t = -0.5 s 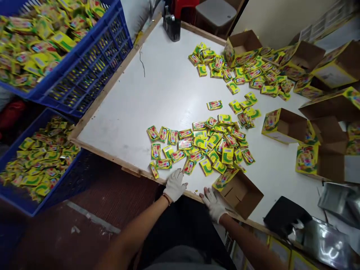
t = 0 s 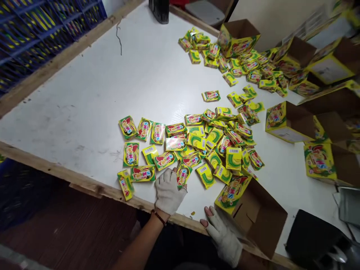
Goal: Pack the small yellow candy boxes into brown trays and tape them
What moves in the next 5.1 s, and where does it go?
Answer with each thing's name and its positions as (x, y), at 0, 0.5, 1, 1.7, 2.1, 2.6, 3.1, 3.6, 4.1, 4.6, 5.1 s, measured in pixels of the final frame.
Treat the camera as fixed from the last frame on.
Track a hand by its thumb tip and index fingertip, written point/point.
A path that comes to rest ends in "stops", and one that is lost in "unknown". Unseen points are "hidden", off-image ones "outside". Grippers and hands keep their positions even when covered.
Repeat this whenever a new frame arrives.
brown cardboard tray: (253, 214) (253, 214) (265, 226) (271, 238) stops
small yellow candy box: (183, 175) (186, 188) (257, 240) (231, 228) (242, 238) stops
small yellow candy box: (125, 184) (125, 184) (125, 184) (129, 193) (127, 192) (253, 220) (229, 212) (234, 209) stops
small yellow candy box: (143, 174) (143, 174) (143, 174) (143, 174) (143, 174) (143, 174) (150, 176) (246, 198) (229, 188) (226, 186) (226, 186)
small yellow candy box: (165, 160) (165, 160) (165, 160) (165, 160) (165, 160) (165, 160) (165, 160) (165, 160) (165, 160) (167, 163) (254, 225)
left hand: (182, 186)/(175, 171) (189, 200)/(181, 184) (260, 266)/(274, 242) (160, 218)/(137, 216) (130, 229)/(121, 215) (249, 242)/(263, 234) (159, 202)/(146, 189) (257, 235)/(276, 229) (239, 226)/(240, 205) (177, 180)/(173, 165) (250, 239)/(267, 228)
right hand: (212, 234)/(200, 221) (230, 259)/(226, 255) (278, 250)/(263, 229) (241, 232)/(232, 223) (267, 243)/(258, 233) (264, 228)/(257, 220) (237, 212)/(233, 207) (279, 232)/(271, 220) (253, 207)/(247, 200) (250, 213)/(238, 197) (274, 227)/(263, 214)

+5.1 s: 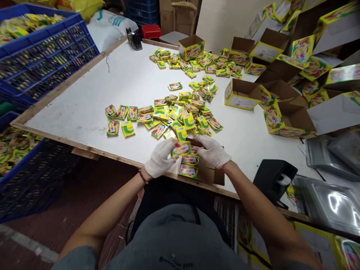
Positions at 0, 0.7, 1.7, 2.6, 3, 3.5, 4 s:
small yellow candy box: (182, 149) (207, 178) (209, 177) (209, 177) (209, 177) hidden hidden
small yellow candy box: (159, 131) (160, 130) (211, 164) (210, 165) (210, 165) hidden hidden
small yellow candy box: (170, 134) (170, 134) (176, 139) (176, 132) (211, 150) (208, 157) (208, 158)
left hand: (175, 155)/(178, 141) (163, 139)/(159, 131) (176, 143)/(173, 134) (181, 138)/(176, 129) (205, 160)/(202, 159) (207, 175)/(201, 171) (207, 176)/(201, 172)
right hand: (194, 147)/(190, 143) (208, 176)/(204, 174) (216, 165)/(210, 161) (205, 148)/(199, 145) (215, 147)/(214, 147) (214, 155)/(210, 151) (211, 157)/(206, 153)

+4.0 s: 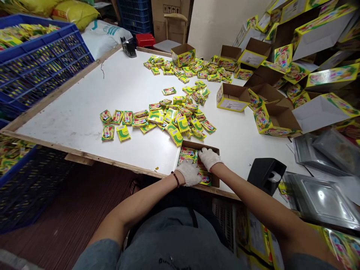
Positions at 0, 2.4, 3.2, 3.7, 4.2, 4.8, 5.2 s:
small yellow candy box: (108, 133) hidden (186, 141) (191, 148) (184, 153) hidden hidden
small yellow candy box: (123, 133) (189, 161) hidden hidden hidden hidden hidden
small yellow candy box: hidden hidden (139, 123) (139, 123) (139, 123) (140, 124) (192, 152)
right hand: (206, 158)/(201, 155) (192, 161)/(192, 158) (198, 140)/(199, 137) (196, 153)/(193, 146) (190, 152)/(189, 151) (194, 151)/(189, 149) (196, 154)/(194, 155)

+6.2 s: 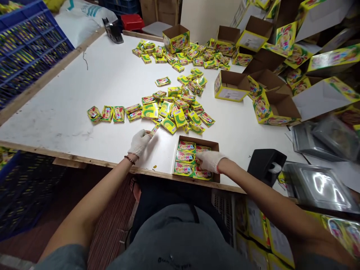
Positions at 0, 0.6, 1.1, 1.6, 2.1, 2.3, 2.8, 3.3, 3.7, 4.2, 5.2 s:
small yellow candy box: (155, 130) (206, 160) (203, 158) hidden hidden hidden hidden hidden hidden hidden hidden
small yellow candy box: (169, 125) (169, 125) (173, 125) (179, 133) (197, 143) (198, 150) (203, 149) (200, 150) hidden hidden hidden
small yellow candy box: hidden hidden hidden hidden (161, 127) (161, 127) (161, 127) (161, 127) (159, 126) (188, 165) hidden
left hand: (153, 133)/(153, 134) (165, 135)/(166, 130) (170, 126)/(173, 126) (176, 135)/(175, 134) (189, 147)/(194, 144) (190, 151)/(194, 150) (191, 158)/(190, 157) (182, 149)/(183, 146) (165, 132)/(158, 127) (164, 134)/(155, 124) (157, 131)/(157, 128)
right hand: (200, 165)/(198, 159) (207, 157)/(204, 156) (203, 162)/(198, 154) (193, 142)/(184, 137) (204, 145)/(201, 144) (202, 152)/(200, 150) (207, 155)/(203, 149) (205, 155)/(200, 152) (200, 151)/(196, 153) (191, 166)/(188, 163) (191, 156)/(184, 147)

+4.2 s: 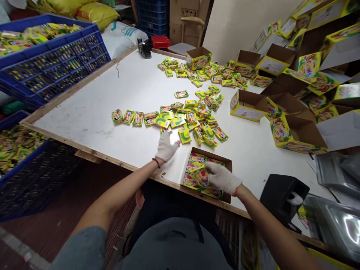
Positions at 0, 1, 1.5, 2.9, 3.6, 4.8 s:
small yellow candy box: (138, 119) (138, 119) (138, 119) (149, 117) (184, 144) (184, 144)
small yellow candy box: (128, 117) (128, 117) (128, 117) (143, 113) (165, 136) (165, 136)
small yellow candy box: (117, 116) (117, 116) (117, 116) (136, 110) (157, 132) (157, 132)
left hand: (179, 142)/(172, 132) (174, 139)/(173, 136) (177, 131)/(168, 126) (152, 113)/(143, 111) (179, 149)/(180, 139) (199, 177)/(198, 157)
right hand: (202, 179)/(199, 175) (205, 169)/(198, 158) (205, 166)/(204, 163) (206, 153)/(202, 153) (215, 161)/(211, 159) (201, 164)/(201, 157)

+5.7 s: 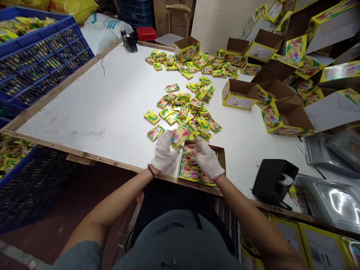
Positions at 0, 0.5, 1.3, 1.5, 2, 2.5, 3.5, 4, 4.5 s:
small yellow candy box: (178, 138) (178, 138) (178, 138) (178, 138) (178, 138) (178, 137) (191, 157) hidden hidden
small yellow candy box: (155, 133) (157, 132) (200, 138) (202, 138) (195, 150) (192, 148) (192, 148) (192, 148) hidden
small yellow candy box: (181, 137) (193, 159) hidden hidden hidden hidden hidden hidden hidden
small yellow candy box: (152, 117) (152, 117) (152, 117) (152, 117) (152, 117) (152, 117) (152, 117) (170, 126) (200, 142)
left hand: (180, 146)/(175, 131) (156, 139)/(152, 131) (193, 143)/(193, 135) (194, 140)/(197, 134) (191, 150)/(191, 145) (181, 145)/(181, 135) (161, 129)/(157, 119) unknown
right hand: (191, 150)/(189, 142) (193, 156)/(193, 158) unknown

